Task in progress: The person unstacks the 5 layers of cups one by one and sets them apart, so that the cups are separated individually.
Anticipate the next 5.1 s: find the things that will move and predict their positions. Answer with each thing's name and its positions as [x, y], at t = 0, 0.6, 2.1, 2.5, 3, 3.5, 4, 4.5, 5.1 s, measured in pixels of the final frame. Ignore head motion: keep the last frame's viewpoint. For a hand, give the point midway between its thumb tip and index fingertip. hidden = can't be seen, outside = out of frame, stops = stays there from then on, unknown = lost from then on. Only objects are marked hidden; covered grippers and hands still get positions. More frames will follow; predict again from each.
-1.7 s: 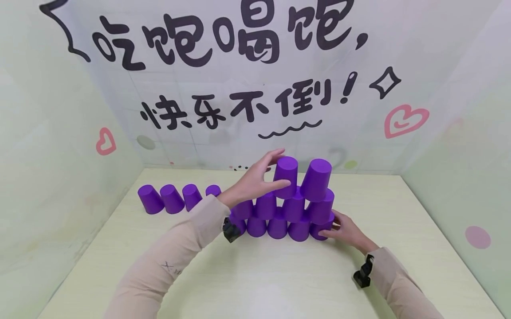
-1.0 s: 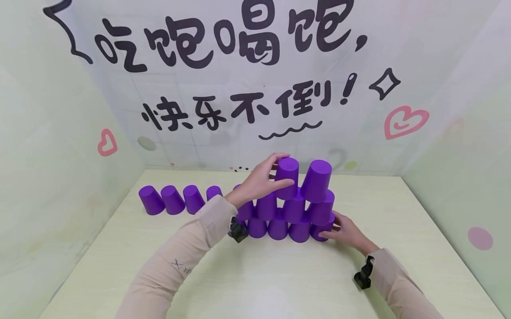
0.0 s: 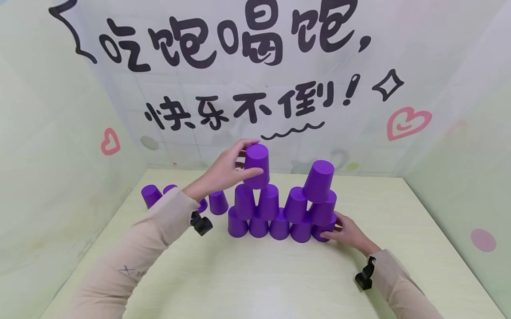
purple cup: [256, 167] [203, 162] [137, 210] [142, 216] stops
left hand: [261, 155] [203, 151] [133, 202] [136, 209] [135, 209] [131, 209] [126, 201] [154, 162] [242, 146]

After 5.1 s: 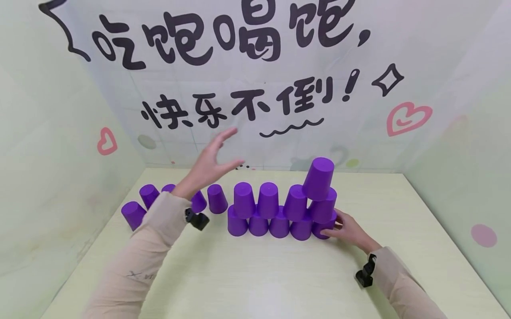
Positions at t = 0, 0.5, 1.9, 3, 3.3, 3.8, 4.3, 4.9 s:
purple cup: [319, 179] [319, 179] [322, 174] [232, 150] [192, 164] [160, 190] [162, 210] [163, 217]
left hand: [241, 144] [311, 154] [335, 164] [240, 138] [196, 151] [161, 179] [162, 201] [162, 209]

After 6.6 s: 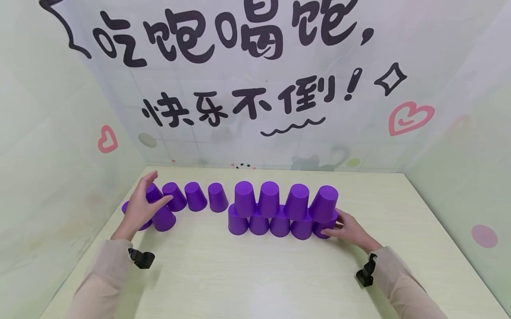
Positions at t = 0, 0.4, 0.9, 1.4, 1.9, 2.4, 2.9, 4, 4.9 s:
purple cup: [245, 199] [245, 199] [245, 199] [245, 199] [245, 199] [242, 194] [218, 179] [188, 214] [186, 215]
left hand: [163, 184] [195, 170] [235, 181] [247, 191] [247, 192] [243, 186] [218, 171] [187, 206] [184, 208]

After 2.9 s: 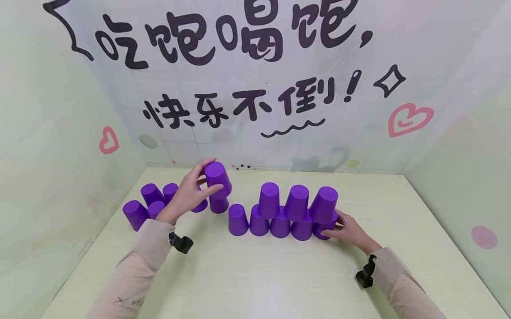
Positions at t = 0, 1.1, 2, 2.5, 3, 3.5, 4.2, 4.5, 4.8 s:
purple cup: [218, 180] [188, 214] stops
left hand: [218, 172] [187, 207] [185, 209] [185, 208] [190, 189] [230, 178] [275, 188] [276, 190] [275, 192]

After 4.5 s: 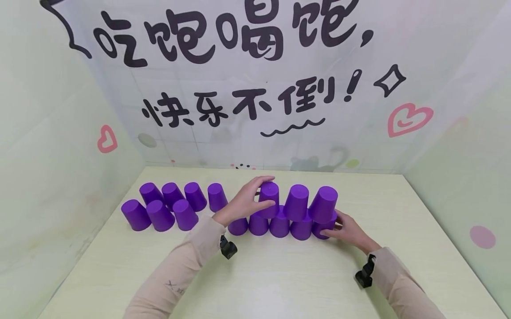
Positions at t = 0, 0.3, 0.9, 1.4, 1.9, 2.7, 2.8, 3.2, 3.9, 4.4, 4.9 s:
purple cup: [269, 199] [269, 200] [269, 199] [253, 182] [224, 178] [209, 207] [209, 209] [210, 214] stops
left hand: [275, 190] [274, 192] [275, 189] [256, 172] [224, 167] [209, 198] [209, 201] [211, 206] [212, 208] [210, 206] [218, 191]

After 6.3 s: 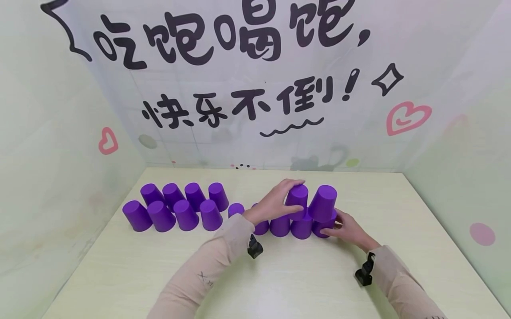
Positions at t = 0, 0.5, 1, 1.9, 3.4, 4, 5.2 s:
purple cup: [296, 202] [297, 202] [281, 195] [189, 182] [118, 233] [123, 237] [121, 238]
left hand: [306, 194] [305, 193] [290, 187] [190, 174] [113, 222] [119, 227] [115, 227]

